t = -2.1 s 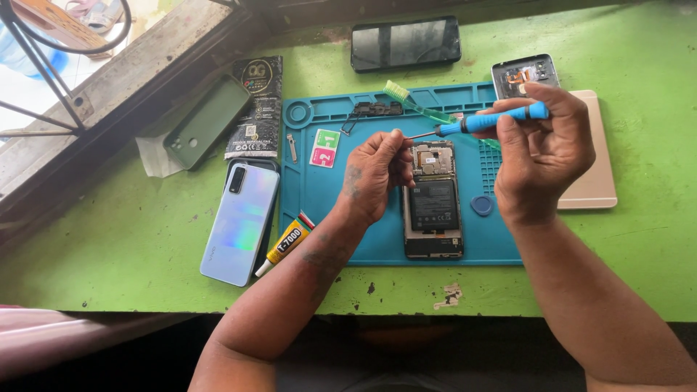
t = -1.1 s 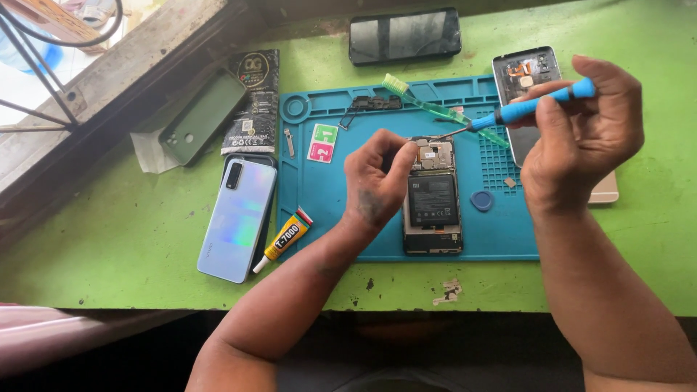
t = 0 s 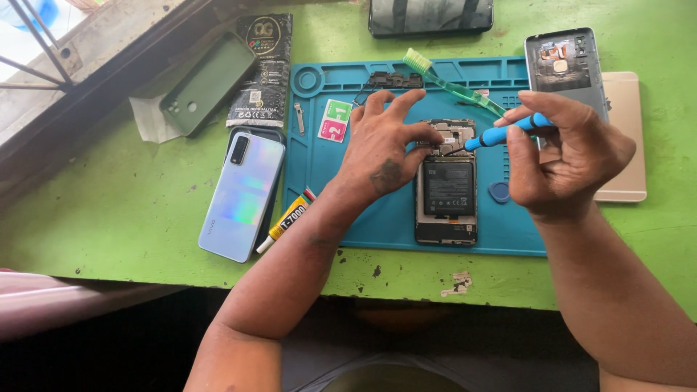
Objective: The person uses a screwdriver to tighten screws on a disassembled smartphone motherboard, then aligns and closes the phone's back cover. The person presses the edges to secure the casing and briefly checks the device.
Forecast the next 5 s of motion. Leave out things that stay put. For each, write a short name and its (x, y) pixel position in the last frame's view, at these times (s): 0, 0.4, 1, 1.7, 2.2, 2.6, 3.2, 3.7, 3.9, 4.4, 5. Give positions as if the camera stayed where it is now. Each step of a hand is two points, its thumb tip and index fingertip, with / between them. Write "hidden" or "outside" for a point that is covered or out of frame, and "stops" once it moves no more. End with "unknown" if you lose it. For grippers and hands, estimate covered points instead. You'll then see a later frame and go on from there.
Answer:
blue precision screwdriver: (495, 136) (490, 135) (491, 136) (490, 135) (486, 136) (477, 134) (466, 138) (467, 135) (465, 133) (464, 138) (467, 132)
right hand: (518, 120)/(526, 94) (512, 121)/(517, 96) (514, 122)/(518, 96) (514, 119)/(517, 93) (508, 122)/(510, 97) (496, 122)/(497, 89) (482, 122)/(480, 101) (482, 122)/(481, 95) (486, 117)/(479, 93) (481, 122)/(476, 103) (492, 118)/(486, 88)

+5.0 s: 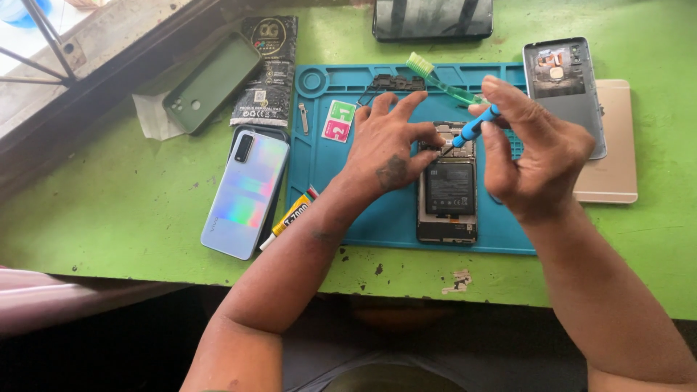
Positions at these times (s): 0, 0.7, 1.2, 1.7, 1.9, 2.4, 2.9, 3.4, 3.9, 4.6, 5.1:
blue precision screwdriver: (470, 131) (467, 137) (465, 138) (465, 137) (466, 138) (467, 138) (470, 140) (468, 140) (524, 113) (565, 72) (499, 90)
left hand: (436, 151)/(439, 147) (437, 152)/(440, 148) (437, 152)/(440, 148) (438, 154)/(440, 149) (437, 154)/(440, 149) (437, 151)/(440, 147) (437, 153)/(441, 146) (436, 152)/(440, 146) (436, 153)/(442, 146) (411, 105)/(413, 102) (375, 105)/(377, 75)
right hand: (495, 118)/(489, 88) (487, 122)/(485, 100) (483, 122)/(478, 101) (490, 123)/(483, 103) (490, 123)/(484, 99) (490, 125)/(487, 101) (489, 124)/(485, 103) (486, 127)/(483, 104) (555, 95)/(606, 59) (596, 76)/(628, 55) (528, 91)/(550, 78)

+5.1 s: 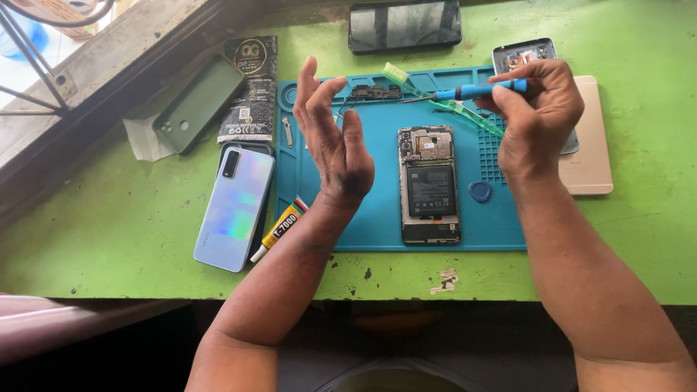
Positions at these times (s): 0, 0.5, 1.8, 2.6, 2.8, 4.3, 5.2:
blue precision screwdriver: (465, 93) (408, 108) (419, 110) stops
green toothbrush: (443, 105) (443, 105) (443, 105) (443, 105) (443, 105) (429, 103) (434, 103)
left hand: (348, 114)/(348, 86) (359, 119)/(358, 87) (401, 135)/(407, 116) (408, 130)/(407, 107) (405, 129)/(403, 116) (399, 126)/(399, 110) (407, 127)/(403, 107)
right hand: (496, 91)/(514, 78) (439, 111)/(443, 110) (435, 115)/(429, 104) (519, 83)/(535, 52) (510, 88)/(537, 46) (457, 99)/(451, 84) (494, 110)/(544, 31)

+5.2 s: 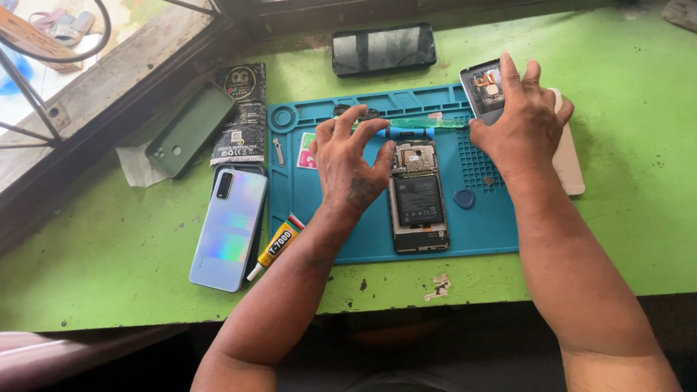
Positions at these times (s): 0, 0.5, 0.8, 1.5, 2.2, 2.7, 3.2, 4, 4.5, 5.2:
black smartphone body with exposed battery: (417, 197) (417, 197) (417, 197) (417, 197) (417, 197) (417, 197) (417, 197) (417, 197) (420, 186) (436, 167)
grey phone back cover with fingerprint sensor: (492, 103) (465, 104) (398, 125) (361, 147) (370, 152) (355, 156) (361, 156) (351, 156) stops
left hand: (391, 146)/(386, 128) (397, 151)/(387, 123) (396, 146)/(377, 108) (376, 128)/(412, 125) (334, 110)/(377, 127) (334, 110)/(373, 130) (339, 111)/(376, 136) (330, 109)/(376, 122) (328, 110)/(370, 110) (320, 110)/(366, 110)
right hand: (471, 126)/(509, 55) (467, 130)/(499, 50) (430, 165)/(447, 79) (386, 190)/(404, 95) (463, 124)/(442, 112) (465, 123)/(433, 117) (467, 121)/(433, 116) (453, 125)/(439, 108) (435, 161)/(434, 102) (452, 145)/(467, 79)

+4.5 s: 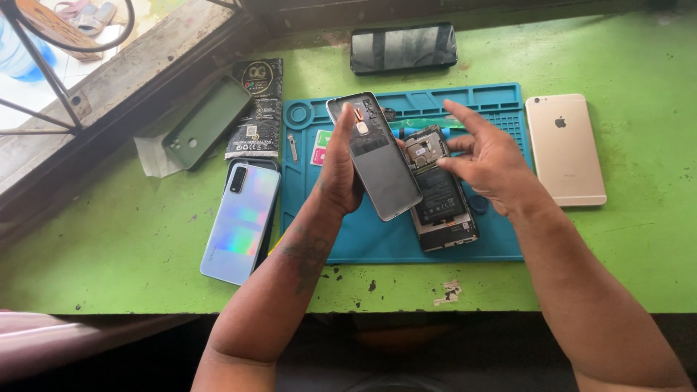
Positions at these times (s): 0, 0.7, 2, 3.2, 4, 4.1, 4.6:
black smartphone body with exposed battery: (440, 189) (457, 171) (447, 162) (405, 176) (403, 169) stops
grey phone back cover with fingerprint sensor: (376, 156) (373, 156) (401, 178) (405, 200) (408, 210) (408, 212) (394, 187)
left hand: (345, 108)/(387, 109) (336, 107)/(382, 109) (379, 123)/(442, 133) (378, 126)/(438, 142) (356, 122)/(423, 133) (357, 123)/(423, 134) (353, 124)/(427, 143)
right hand: (450, 163)/(453, 103) (470, 148)/(488, 81) (455, 144)/(459, 63) (405, 151)/(379, 83) (388, 162)/(390, 120) (387, 164)/(390, 128) (392, 155)/(394, 132)

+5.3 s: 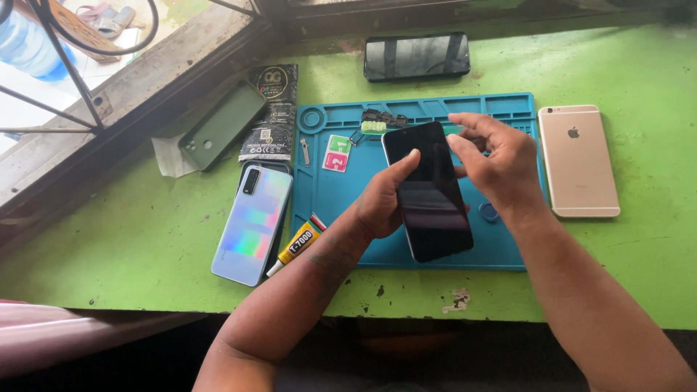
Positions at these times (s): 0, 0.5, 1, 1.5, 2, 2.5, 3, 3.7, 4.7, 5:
black smartphone body with exposed battery: (428, 192) (437, 206) (427, 199) (421, 205) (426, 220) (420, 194) (409, 173) (413, 173) (439, 142) (441, 140)
left hand: (421, 149)/(455, 156) (434, 162)/(452, 184) (412, 131)/(446, 152) (410, 145)/(427, 169) (428, 161)/(437, 186) (405, 138)/(428, 158) (378, 128)/(404, 142) (378, 124)/(409, 138) (416, 153)/(422, 177) (417, 151)/(422, 177)
right hand: (452, 138)/(450, 121) (427, 146)/(431, 159) (426, 135)/(434, 150) (438, 150)/(443, 162) (432, 155)/(435, 161) (486, 108)/(444, 174) (420, 195)/(445, 210) (422, 174)/(429, 192) (431, 145)/(437, 168) (439, 145)/(445, 159)

